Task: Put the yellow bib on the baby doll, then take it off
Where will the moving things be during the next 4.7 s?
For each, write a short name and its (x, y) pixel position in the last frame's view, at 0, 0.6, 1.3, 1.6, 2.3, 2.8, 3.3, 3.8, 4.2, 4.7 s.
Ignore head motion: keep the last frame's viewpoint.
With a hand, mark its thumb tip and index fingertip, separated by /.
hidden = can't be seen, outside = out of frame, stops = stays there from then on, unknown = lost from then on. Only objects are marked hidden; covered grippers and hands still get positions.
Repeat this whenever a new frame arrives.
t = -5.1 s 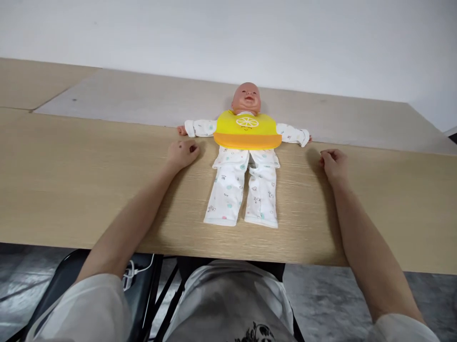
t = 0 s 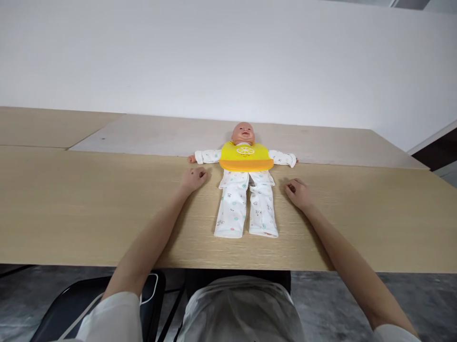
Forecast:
left hand: (206, 173)/(204, 177) (206, 173)/(203, 177) (206, 174)/(203, 178) (206, 174)/(203, 178) (201, 171)/(198, 175) (201, 172)/(198, 176) (201, 172)/(198, 176) (201, 172)/(198, 176) (201, 173)/(199, 176) (215, 154)/(211, 148)
right hand: (286, 186)/(286, 189) (241, 265)/(247, 266) (216, 260)/(222, 260) (215, 259)/(220, 256) (296, 173)/(297, 174) (290, 177)/(292, 179) (289, 177)/(290, 180) (289, 177)/(290, 180) (289, 177)/(290, 180) (280, 153)/(277, 156)

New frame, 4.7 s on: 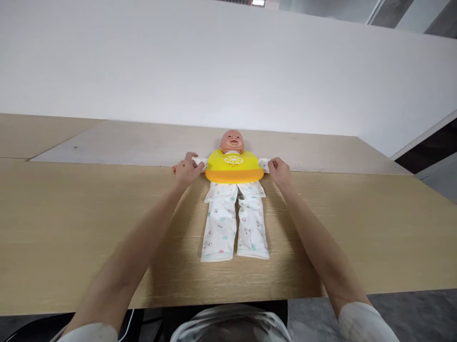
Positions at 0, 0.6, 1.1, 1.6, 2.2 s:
yellow bib with orange pocket: (233, 166) (233, 165) (234, 171) (234, 172) (233, 176)
baby doll in white pajamas: (234, 187) (234, 187) (234, 187) (234, 187) (231, 202)
right hand: (270, 162)/(268, 164) (243, 150)/(248, 156) (245, 158)/(248, 162) (245, 149)/(245, 155) (248, 146)/(238, 153)

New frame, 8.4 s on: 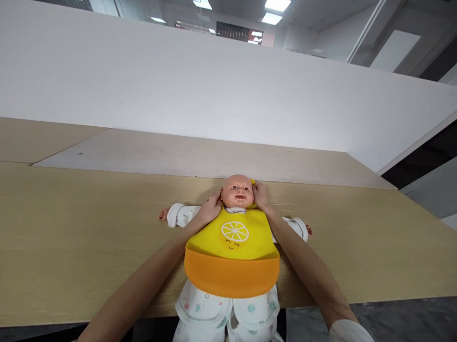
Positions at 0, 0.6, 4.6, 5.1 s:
yellow bib with orange pocket: (233, 251) (232, 249) (355, 230) (355, 230)
left hand: (221, 199)/(225, 190) (221, 196)/(223, 190) (210, 198)/(214, 198) (209, 199)/(213, 200)
right hand: (252, 186)/(249, 190) (256, 184)/(253, 187) (300, 335)/(263, 341) unknown

